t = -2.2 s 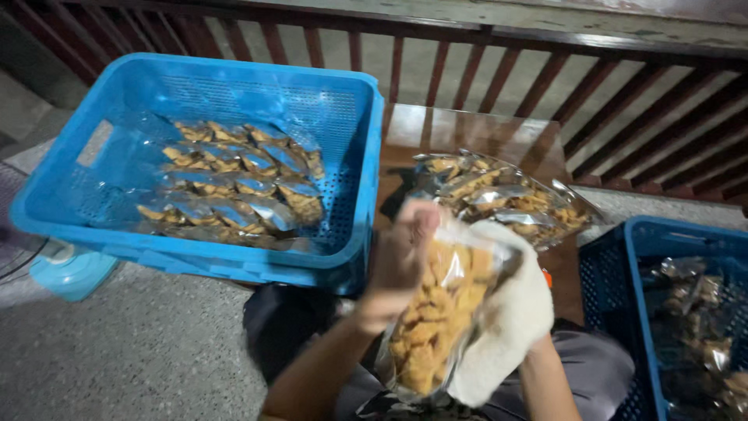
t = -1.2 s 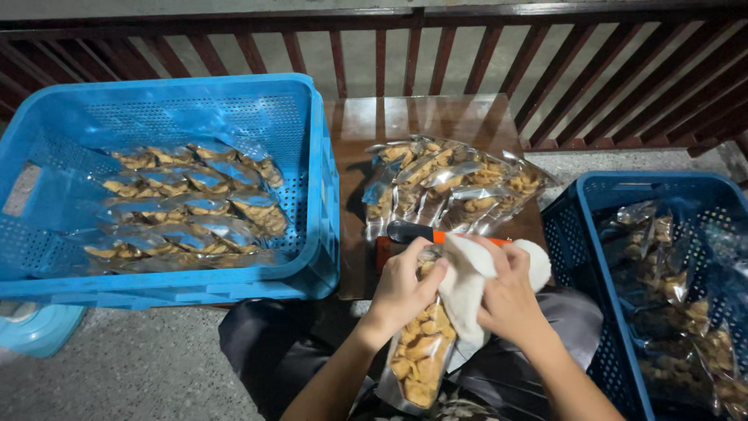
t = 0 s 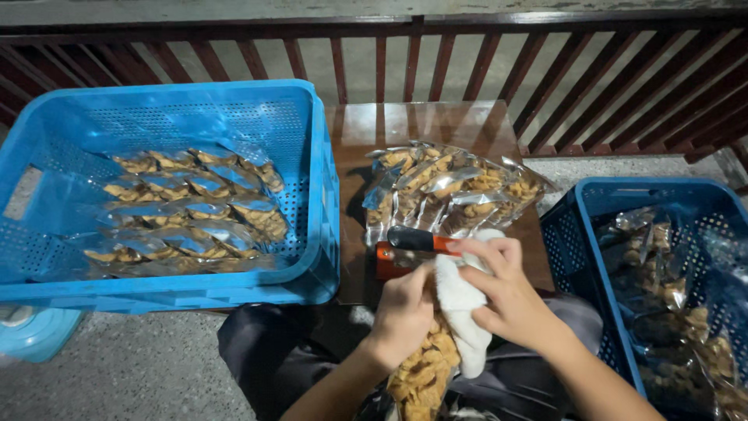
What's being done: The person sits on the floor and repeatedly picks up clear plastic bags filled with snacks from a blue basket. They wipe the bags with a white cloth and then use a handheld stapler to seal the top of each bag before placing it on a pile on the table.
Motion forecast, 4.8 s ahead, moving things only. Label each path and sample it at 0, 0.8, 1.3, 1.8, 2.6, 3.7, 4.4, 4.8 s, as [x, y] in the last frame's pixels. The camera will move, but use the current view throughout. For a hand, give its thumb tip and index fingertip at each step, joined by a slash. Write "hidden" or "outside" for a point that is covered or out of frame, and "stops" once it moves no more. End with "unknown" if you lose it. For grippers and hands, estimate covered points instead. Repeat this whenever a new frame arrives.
white cloth: [464, 302] [471, 281] [462, 290] [448, 282] [458, 284] [462, 267] [476, 280] [481, 295]
clear bag of snacks: [425, 357] [421, 339] [413, 329] [410, 328] [433, 251] [433, 236] [412, 228] [453, 225]
left hand: [439, 275]/[443, 264] [438, 265]/[443, 260] [418, 246]/[422, 245] [412, 242]/[416, 240] [415, 205]/[404, 183] [430, 276]/[426, 213] [382, 214]/[402, 205] [410, 201]/[391, 183]
right hand: [474, 309]/[454, 272] [471, 279]/[463, 245] [484, 281]/[471, 255] [467, 266]/[460, 245] [452, 289]/[450, 264] [455, 254]/[470, 205] [460, 258]/[457, 250] [494, 276]/[492, 257]

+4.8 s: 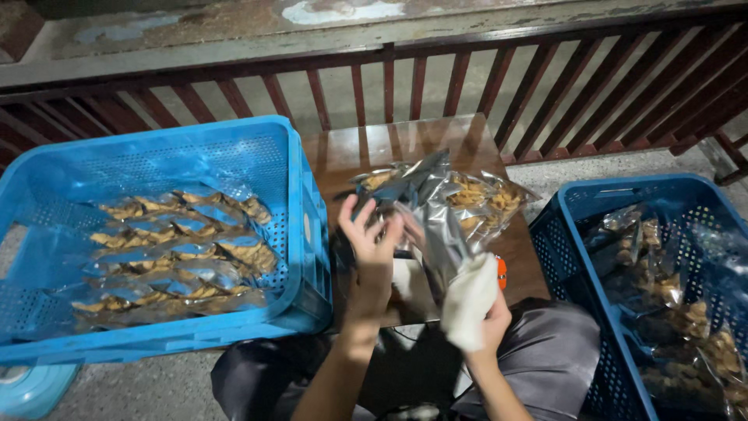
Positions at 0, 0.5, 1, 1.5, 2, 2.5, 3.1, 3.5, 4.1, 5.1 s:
white cloth: [470, 302] [439, 261] [470, 309] [540, 271] [548, 272] [546, 264] [557, 272] [560, 257] [436, 262] [307, 226]
clear bag of snacks: [435, 234] [424, 238] [447, 205] [527, 221] [517, 205] [505, 197] [496, 208] [485, 204] [468, 212] [468, 212]
left hand: [389, 214]/[370, 197] [420, 239]/[415, 220] [432, 198]/[432, 172] [524, 214]/[525, 190] [517, 210]/[497, 183] [502, 203]/[480, 185] [490, 215]/[477, 191] [472, 213]/[460, 185] [419, 209]/[416, 203] [212, 197]/[212, 193]
right hand: [479, 282]/[478, 262] [425, 248]/[441, 206] [489, 272]/[483, 226] [530, 238]/[538, 218] [522, 221]/[539, 202] [513, 212]/[526, 195] [498, 220]/[508, 203] [496, 218]/[510, 206] [455, 242]/[447, 232] [269, 207]/[260, 193]

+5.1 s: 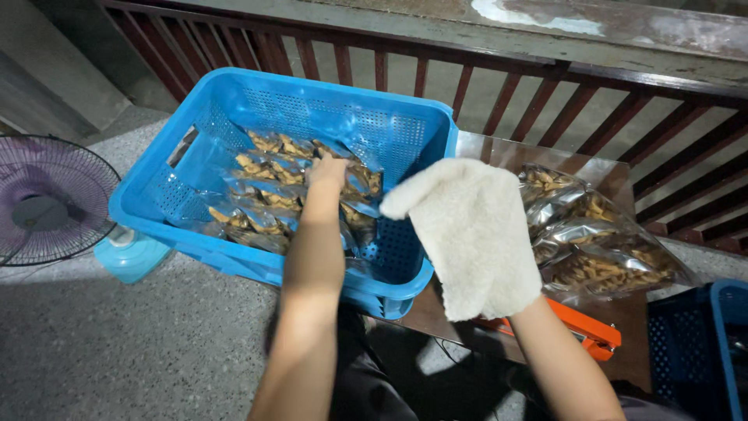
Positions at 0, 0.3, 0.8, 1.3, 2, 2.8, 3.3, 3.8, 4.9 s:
white cloth: [470, 234] [483, 239] [590, 296] [619, 415] outside [615, 420] outside outside [588, 376]
clear bag of snacks: [365, 180] [367, 180] [475, 262] [503, 399] outside outside outside [534, 413] [497, 357]
left hand: [347, 170]/[346, 165] [363, 158]/[358, 157] [504, 218]/[503, 200] [529, 313]/[519, 315] [566, 349]/[557, 332] [588, 342]/[581, 347] [604, 346]/[596, 349] [589, 335]/[576, 340] [570, 298]/[567, 304]
right hand: [452, 205]/[440, 188] [464, 211]/[454, 190] [573, 292]/[563, 261] [611, 391]/[601, 359] [606, 401]/[612, 346] [586, 357]/[590, 337] [616, 382]/[612, 347] [652, 388]/[659, 359] [602, 365]/[602, 331]

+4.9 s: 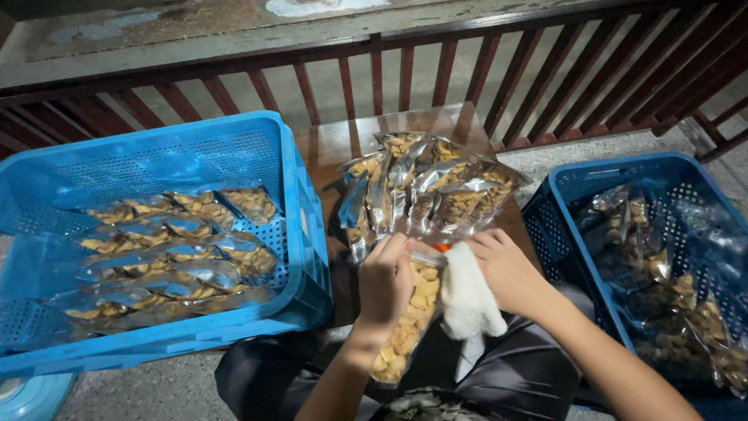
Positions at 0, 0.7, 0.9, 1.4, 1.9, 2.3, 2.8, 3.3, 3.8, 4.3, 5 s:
white cloth: [469, 298] [488, 282] [476, 316] [435, 296] [442, 252] [449, 275] [480, 296] [464, 278] [444, 295] [532, 279] [528, 270]
clear bag of snacks: [407, 316] [425, 293] [422, 270] [416, 240] [401, 225] [400, 219] [413, 207] [430, 217] [405, 225] [497, 220] [508, 212]
left hand: [408, 245]/[409, 250] [390, 212]/[404, 222] [378, 192]/[390, 192] [393, 230]/[432, 232] [397, 264]/[421, 226] [403, 234]/[389, 210] [372, 199]/[381, 188] [406, 248]/[412, 200] [381, 236]/[386, 214] [487, 205]/[485, 188] [507, 219]/[496, 192]
right hand: [462, 286]/[452, 259] [473, 249]/[460, 230] [451, 278]/[435, 247] [417, 282]/[422, 248] [393, 244]/[421, 208] [415, 250]/[417, 243] [462, 260]/[457, 250] [438, 245]/[456, 201] [410, 256]/[424, 230] [542, 276]/[548, 228] [520, 224]/[530, 218]

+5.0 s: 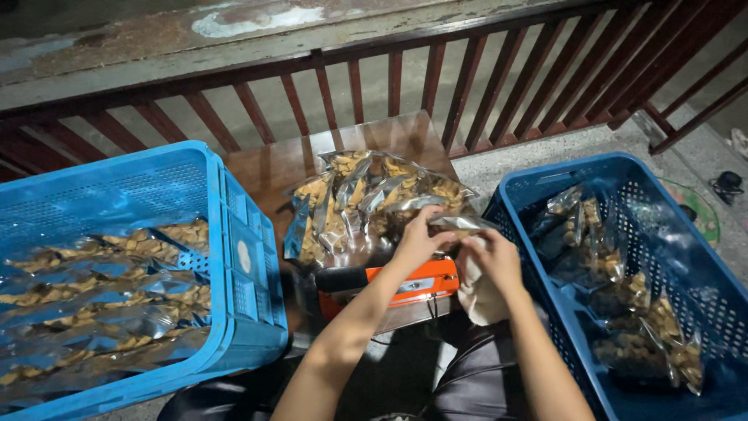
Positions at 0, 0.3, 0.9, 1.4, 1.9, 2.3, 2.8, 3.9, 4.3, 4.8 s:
white cloth: [479, 287] [474, 294] [442, 292] [384, 293] [315, 277] [301, 288] [362, 289] [391, 330] [386, 313] [384, 319]
clear bag of snacks: [453, 230] [434, 223] [404, 230] stops
clear bag of snacks: [187, 235] [187, 235] [187, 235] [187, 235] [187, 235] [187, 237] [87, 205] [365, 417] [375, 405] [370, 407]
left hand: [454, 237]/[441, 210] [427, 221]/[410, 199] [448, 280]/[443, 236] [361, 263]/[365, 258] [134, 202]/[133, 195] [139, 221]/[137, 223] outside [353, 324]/[352, 311] [347, 320]/[368, 314] [338, 316]/[358, 308]
right hand: [466, 241]/[477, 233] [442, 228]/[452, 222] [482, 249]/[478, 236] [394, 305]/[397, 289] [293, 246]/[266, 233] [269, 270]/[252, 250] [339, 273]/[329, 246] [382, 372]/[371, 329] [380, 342]/[365, 321] [380, 343]/[367, 322]

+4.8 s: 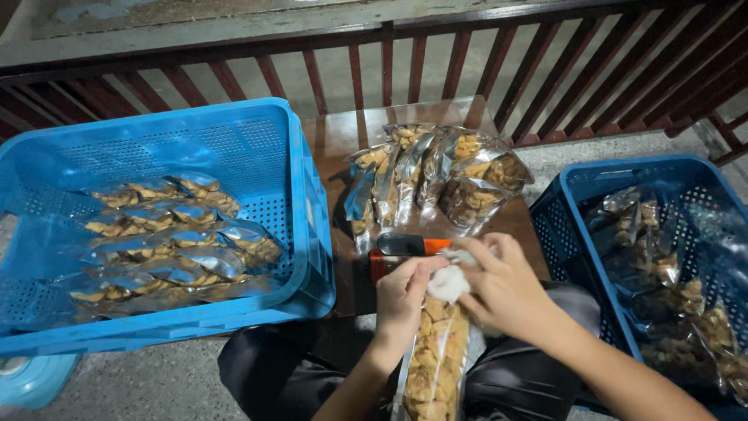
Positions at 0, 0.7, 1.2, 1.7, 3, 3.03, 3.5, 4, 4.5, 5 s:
white cloth: [451, 281] [454, 279] [451, 271] [463, 258] [449, 271] [449, 271] [436, 268] [464, 265] [438, 266] [414, 252]
clear bag of snacks: [434, 357] [425, 349] [417, 331] [416, 313] [402, 313] [402, 313] [406, 319] [431, 269] [405, 265] [430, 306]
left hand: [427, 263]/[442, 262] [426, 262]/[430, 268] [417, 251]/[428, 255] [420, 245]/[430, 242] [408, 240]/[409, 250] [409, 239]/[409, 251] [416, 241]/[414, 252] [402, 185]/[412, 183] [413, 237]/[416, 216] [407, 262]/[408, 236]
right hand: [463, 295]/[452, 274] [460, 288]/[440, 265] [460, 282]/[446, 256] [473, 271]/[469, 243] [459, 284]/[455, 266] [460, 284]/[455, 266] [451, 276]/[447, 256] [460, 279]/[462, 251] [433, 306]/[431, 258] [436, 245]/[425, 215]

